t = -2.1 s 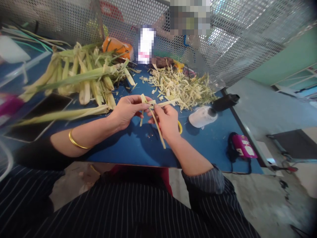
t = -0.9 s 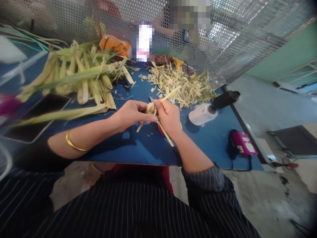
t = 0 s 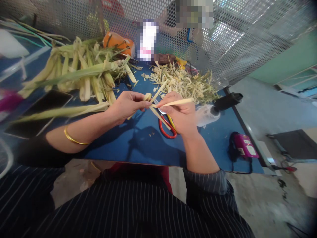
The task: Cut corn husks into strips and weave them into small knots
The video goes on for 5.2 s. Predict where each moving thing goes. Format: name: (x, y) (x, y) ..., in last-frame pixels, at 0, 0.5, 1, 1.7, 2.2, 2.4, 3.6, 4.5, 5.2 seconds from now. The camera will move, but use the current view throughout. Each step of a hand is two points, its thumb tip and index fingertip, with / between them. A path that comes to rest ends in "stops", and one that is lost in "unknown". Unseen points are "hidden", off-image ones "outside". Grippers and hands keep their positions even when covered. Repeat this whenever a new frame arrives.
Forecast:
woven corn husk strip knot: (150, 102) (150, 102) (152, 103) (156, 113) (160, 119) (159, 118) (153, 109) (149, 95) (148, 96)
left hand: (154, 105)/(149, 108) (154, 103)/(149, 104) (154, 106)/(151, 107) (155, 116)/(155, 120) (156, 123)/(159, 127) (158, 121)/(157, 126) (157, 113)/(152, 117) (154, 100)/(150, 103) (150, 99)/(148, 99)
right hand: (160, 107)/(158, 107) (160, 110)/(161, 119) (158, 109)/(160, 118) (154, 106)/(155, 110) (177, 90)/(172, 97) (175, 92)/(170, 98) (166, 96)/(166, 103) (148, 116)/(145, 123) (156, 103)/(155, 106)

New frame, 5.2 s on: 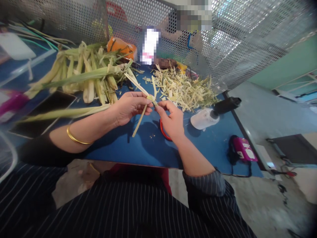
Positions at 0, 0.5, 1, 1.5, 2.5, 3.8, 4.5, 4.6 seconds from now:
woven corn husk strip knot: (151, 99) (151, 101) (150, 98) (156, 111) (157, 125) (156, 115) (153, 101) (153, 101)
left hand: (152, 102)/(150, 102) (157, 104)/(152, 109) (154, 100)/(150, 105) (159, 109)/(155, 116) (162, 122)/(155, 130) (161, 114)/(158, 119) (158, 106)/(158, 104) (158, 106)/(157, 105)
right hand: (158, 106)/(157, 109) (156, 109)/(157, 117) (157, 109)/(156, 116) (160, 104)/(161, 109) (156, 108)/(156, 115) (158, 105)/(160, 112) (151, 114)/(151, 118) (151, 114)/(152, 120)

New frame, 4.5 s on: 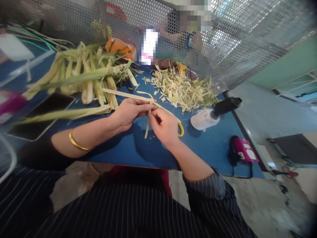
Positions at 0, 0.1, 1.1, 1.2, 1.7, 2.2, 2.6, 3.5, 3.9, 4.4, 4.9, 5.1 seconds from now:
woven corn husk strip knot: (152, 102) (151, 102) (153, 103) (152, 105) (151, 108) (153, 108) (152, 113) (152, 115) (152, 118) (153, 124) (154, 124) (154, 119)
left hand: (157, 107)/(157, 105) (157, 107)/(156, 106) (151, 104)/(152, 101) (153, 104)/(153, 103) (153, 108)/(151, 106) (154, 103)/(153, 108) (157, 115)/(154, 115) (158, 111)/(153, 117) (154, 121)/(154, 122) (158, 127)/(154, 132) (158, 127)/(157, 130) (159, 114)/(158, 123)
right hand: (150, 115)/(150, 119) (150, 115)/(151, 121) (156, 108)/(155, 111) (153, 110)/(153, 115) (150, 117)/(151, 121) (158, 104)/(156, 108) (156, 107)/(157, 110) (160, 104)/(159, 110) (155, 107)/(156, 116) (151, 113)/(154, 116) (158, 107)/(160, 113) (173, 99)/(169, 101)

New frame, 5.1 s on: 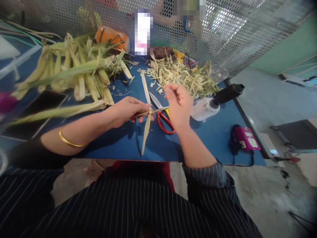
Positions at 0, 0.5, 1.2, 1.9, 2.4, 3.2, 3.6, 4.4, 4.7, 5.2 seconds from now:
woven corn husk strip knot: (150, 112) (143, 99) (145, 98) (145, 99) (143, 95) (143, 99) (147, 107) (148, 118) (148, 122) (141, 104)
left hand: (154, 106)/(154, 116) (146, 98)/(145, 100) (147, 97)/(145, 99) (149, 100)/(148, 97) (147, 96)/(145, 92) (147, 98)/(147, 99) (153, 107)/(149, 111) (152, 117)/(147, 123) (151, 123)/(147, 128) (147, 99)/(141, 105)
right hand: (168, 89)/(164, 91) (143, 110)/(147, 118) (148, 105)/(152, 113) (144, 109)/(146, 116) (148, 103)/(151, 104) (149, 98)/(147, 108) (153, 97)/(153, 103) (151, 100)/(153, 101) (154, 97)/(155, 103) (143, 116)/(137, 113)

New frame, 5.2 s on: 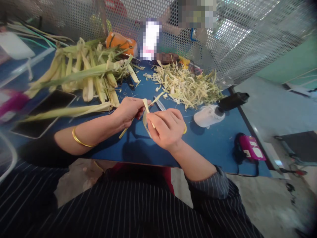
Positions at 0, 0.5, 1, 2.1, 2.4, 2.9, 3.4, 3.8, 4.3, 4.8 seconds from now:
woven corn husk strip knot: (148, 108) (150, 103) (148, 101) (153, 103) (148, 101) (152, 105) (157, 107) (152, 103) stops
left hand: (154, 103)/(147, 109) (152, 103)/(155, 102) (154, 100)/(155, 100) (156, 103)/(155, 102) (151, 100)/(145, 97) (156, 106)/(152, 105) (159, 107)/(158, 109) (155, 105)/(149, 100) (153, 107)/(147, 104) (156, 107)/(148, 105)
right hand: (150, 120)/(145, 117) (157, 113)/(152, 108) (150, 115)/(144, 108) (157, 104)/(156, 106) (153, 113)/(149, 102) (154, 112)/(150, 110) (161, 104)/(164, 110) (159, 106)/(162, 103) (160, 114)/(158, 113) (165, 107)/(167, 117)

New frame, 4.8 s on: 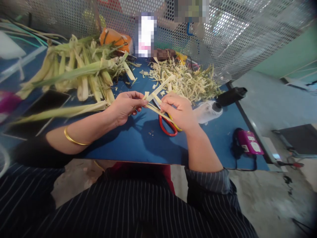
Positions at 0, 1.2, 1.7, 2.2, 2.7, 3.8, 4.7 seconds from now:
woven corn husk strip knot: (148, 101) (151, 106) (155, 118) (157, 123) (155, 123) (151, 105) (150, 98)
left hand: (152, 104)/(143, 102) (154, 110)/(149, 106) (155, 120)/(155, 122) (156, 129)/(156, 130) (153, 126)/(152, 130) (154, 110)/(150, 112) (154, 107)/(151, 106)
right hand: (161, 104)/(163, 114) (155, 108)/(158, 114) (152, 108)/(155, 112) (175, 88)/(170, 97) (182, 88)/(174, 94) (156, 105)/(158, 108) (141, 116)/(139, 116)

